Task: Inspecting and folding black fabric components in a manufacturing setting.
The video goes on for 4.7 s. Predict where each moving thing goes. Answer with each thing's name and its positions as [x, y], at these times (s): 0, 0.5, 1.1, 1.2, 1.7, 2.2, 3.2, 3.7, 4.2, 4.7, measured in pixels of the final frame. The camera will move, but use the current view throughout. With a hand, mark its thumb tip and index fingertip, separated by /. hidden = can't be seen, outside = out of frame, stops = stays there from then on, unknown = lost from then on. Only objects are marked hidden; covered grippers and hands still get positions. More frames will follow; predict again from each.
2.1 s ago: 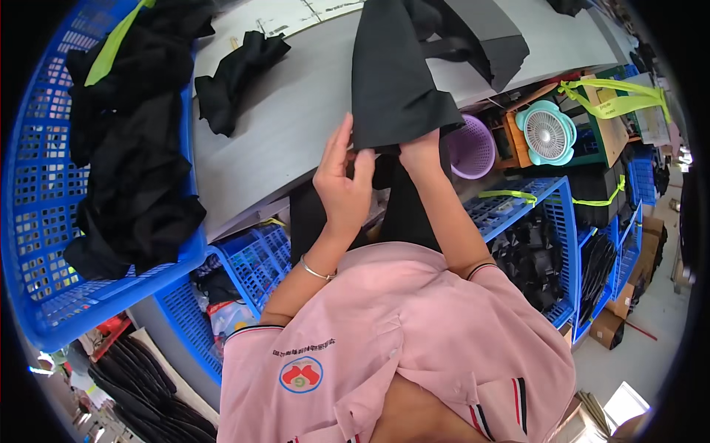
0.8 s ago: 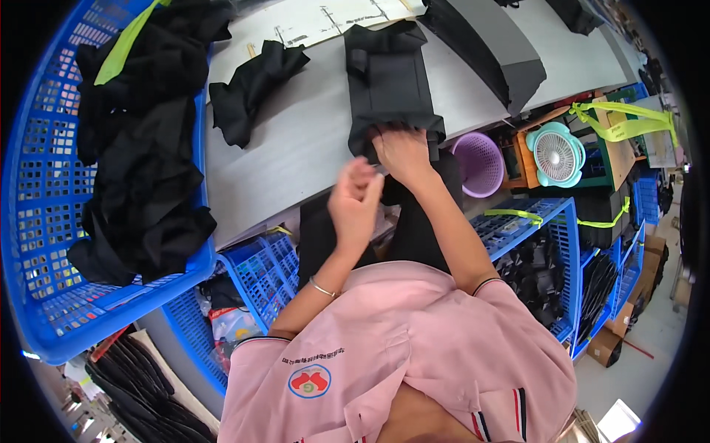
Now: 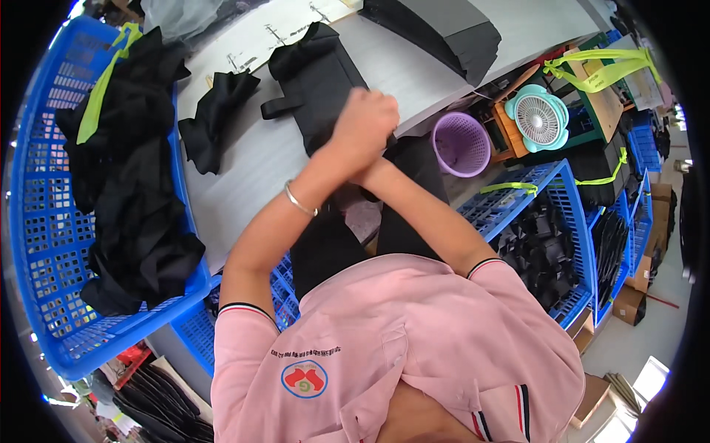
black fabric sleeve with loop: [319, 89] [321, 126] [348, 162] [362, 165] [362, 179] [393, 196] [528, 263] hidden hidden hidden
black fabric sleeve with loop: [215, 116] [215, 116] [215, 116] [215, 116] [215, 116] [215, 116] [215, 116] [215, 116] [222, 108] [262, 124]
left hand: [387, 125]/[386, 131] [343, 121]/[364, 106] [348, 156]/[344, 110] [362, 168]/[366, 129] [342, 188]/[338, 175] [364, 195]/[363, 180] [391, 211]/[394, 200] [370, 200]/[373, 190] [239, 130]/[227, 112] [304, 153]/[281, 139]
right hand: [322, 152]/[316, 130] [326, 184]/[328, 176] [389, 191]/[392, 174] [393, 190]/[390, 179] [412, 241]/[400, 220] [426, 206]/[414, 197] [540, 282]/[551, 280] [537, 298]/[545, 298] [392, 175]/[383, 162] [315, 172]/[306, 159]

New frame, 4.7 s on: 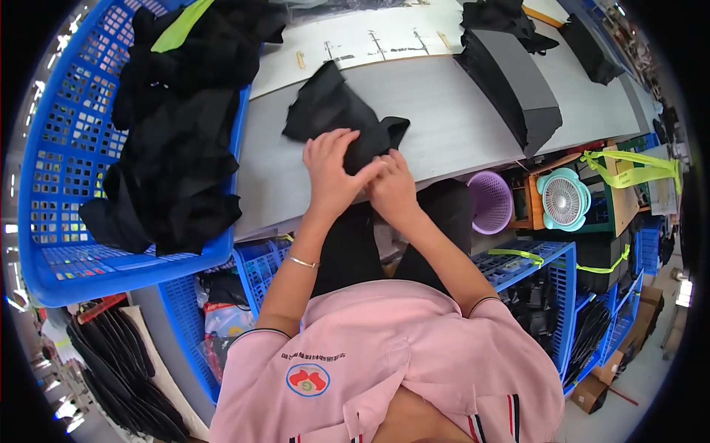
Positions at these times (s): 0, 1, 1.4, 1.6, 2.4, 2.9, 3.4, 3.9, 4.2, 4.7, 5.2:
black fabric sleeve with loop: [342, 120] [432, 193] [377, 169] [352, 182] [430, 260] [353, 221] [357, 226] [368, 207] [370, 205] [363, 197] [379, 118]
left hand: [375, 162]/[358, 140] [444, 271]/[438, 264] [352, 120]/[357, 131] [293, 98]/[304, 103] [412, 262]/[431, 248] [362, 150]/[359, 130] [367, 157]/[366, 133] [380, 216]/[376, 185] [383, 211]/[380, 182] [367, 212]/[367, 182] [353, 172]/[360, 161]
right hand: [371, 183]/[368, 168] [398, 151]/[399, 136] [375, 218]/[372, 192] [404, 249]/[395, 243] [351, 210]/[353, 221] [423, 200]/[414, 191] [422, 205]/[414, 206] [448, 167]/[445, 140] [409, 199]/[423, 170] [425, 202]/[420, 200] [448, 93]/[451, 85]

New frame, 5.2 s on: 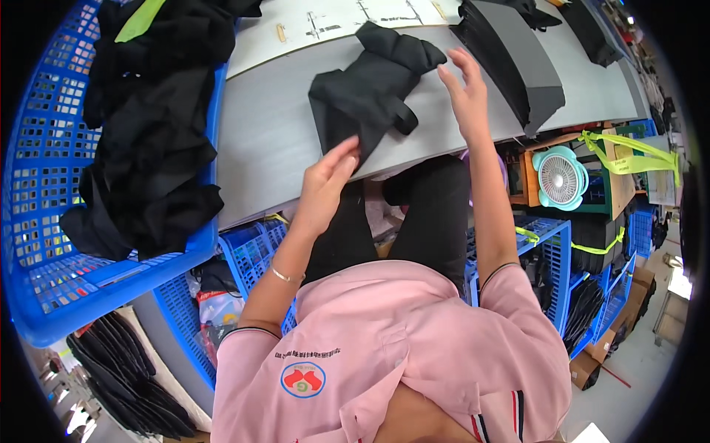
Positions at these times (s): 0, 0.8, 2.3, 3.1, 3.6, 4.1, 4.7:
black fabric sleeve with loop: [368, 92] [404, 100] [378, 81] [378, 73] [378, 73] [378, 73] [380, 65]
dark gray insert panel: hidden hidden [516, 56] [525, 53] [452, 181] [442, 209] [412, 178]
left hand: [342, 152]/[348, 139] [368, 98]/[390, 100] [373, 120]/[381, 93] [409, 136]/[415, 120] [413, 180]/[454, 195] [442, 208]/[458, 188] [370, 138]/[362, 121]
right hand: [445, 66]/[448, 57] [425, 132]/[413, 115] [408, 123]/[421, 106] [514, 82]/[520, 86] [434, 224]/[440, 217] [461, 260]/[458, 260] [430, 206]/[424, 183]

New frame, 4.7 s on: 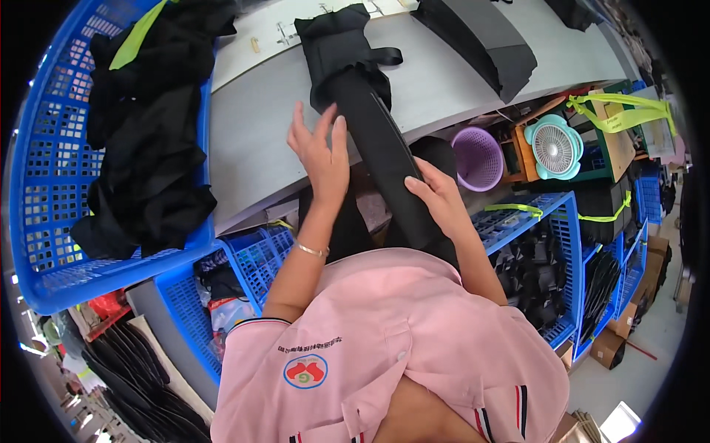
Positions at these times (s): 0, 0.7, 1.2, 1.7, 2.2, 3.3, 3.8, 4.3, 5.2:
black fabric sleeve with loop: [344, 58] [386, 68] [410, 90] [408, 100] [397, 102] [371, 100] [400, 99] [391, 105] [368, 150]
left hand: [342, 124]/[333, 111] [389, 154]/[417, 140] [395, 165]/[378, 113] [393, 171]/[401, 129] [387, 177]/[382, 129] [380, 182]/[386, 189] [382, 173]/[389, 176] [392, 180]/[399, 176] [348, 165]/[362, 158]
right hand: [410, 181]/[403, 161] [387, 139]/[391, 134] [429, 107]/[412, 98] [428, 117]/[411, 107] [421, 113]/[398, 106] [349, 165]/[354, 141] [389, 166]/[387, 149] [380, 166]/[379, 156] [369, 220]/[374, 219]

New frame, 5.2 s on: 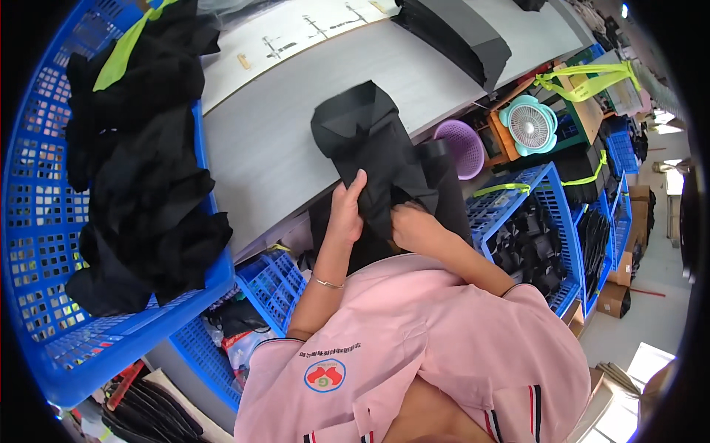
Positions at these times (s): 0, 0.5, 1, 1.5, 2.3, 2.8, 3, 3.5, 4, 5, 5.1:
black fabric sleeve with loop: [375, 155] [391, 170] [398, 161] [369, 139] [356, 133] [359, 133] [368, 138] [503, 200] hidden hidden hidden
left hand: [360, 172]/[369, 164] [370, 185]/[376, 176] [370, 160]/[377, 149] [365, 141]/[378, 115] [379, 137]/[385, 101] [364, 131]/[368, 94] [358, 112]/[353, 86] [331, 94]/[317, 79] [330, 98]/[317, 82] [199, 84]/[191, 78] [202, 86]/[195, 79]
right hand: [387, 222]/[391, 221] [425, 163]/[413, 152] [424, 148]/[420, 137] [383, 111]/[401, 104] [403, 151]/[395, 151] [394, 162]/[388, 157] [403, 166]/[399, 162] [506, 239]/[503, 236] [511, 339]/[524, 336] [443, 195]/[445, 181] [437, 193]/[437, 180]

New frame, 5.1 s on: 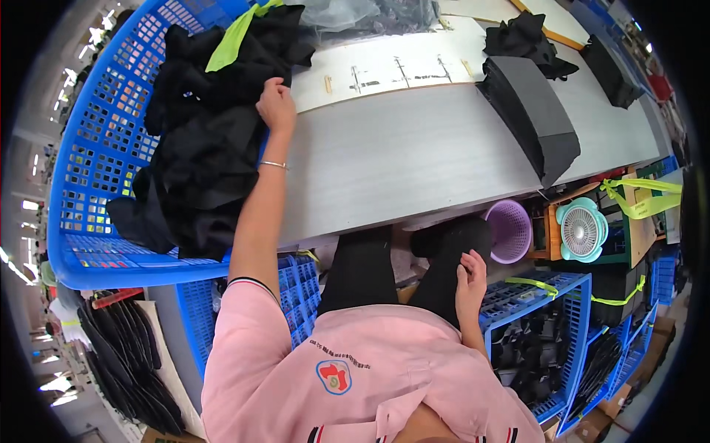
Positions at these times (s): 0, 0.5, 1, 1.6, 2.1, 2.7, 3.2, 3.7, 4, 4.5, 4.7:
black fabric sleeve with loop: [253, 73] [260, 72] [365, 142] [469, 237] [387, 194] [459, 279] [428, 301] [408, 303] [383, 256] [365, 258] [403, 255]
left hand: [288, 91]/[284, 82] [251, 81]/[241, 75] [376, 176]/[385, 160] [450, 305]/[462, 300] [377, 120]/[382, 132] [469, 255]/[471, 254] [434, 280]/[447, 269] [458, 279]/[475, 237] [434, 211]/[424, 172] [382, 175]/[382, 165] [382, 225]/[393, 213]
right hand: [461, 267]/[465, 255] [425, 252]/[422, 244] [389, 206]/[384, 192] [420, 230]/[414, 223] [402, 260]/[396, 259] [484, 242]/[501, 228] [463, 249]/[452, 253] [374, 273]/[369, 273] [435, 248]/[428, 244] [432, 258]/[425, 256] [474, 198]/[461, 195]

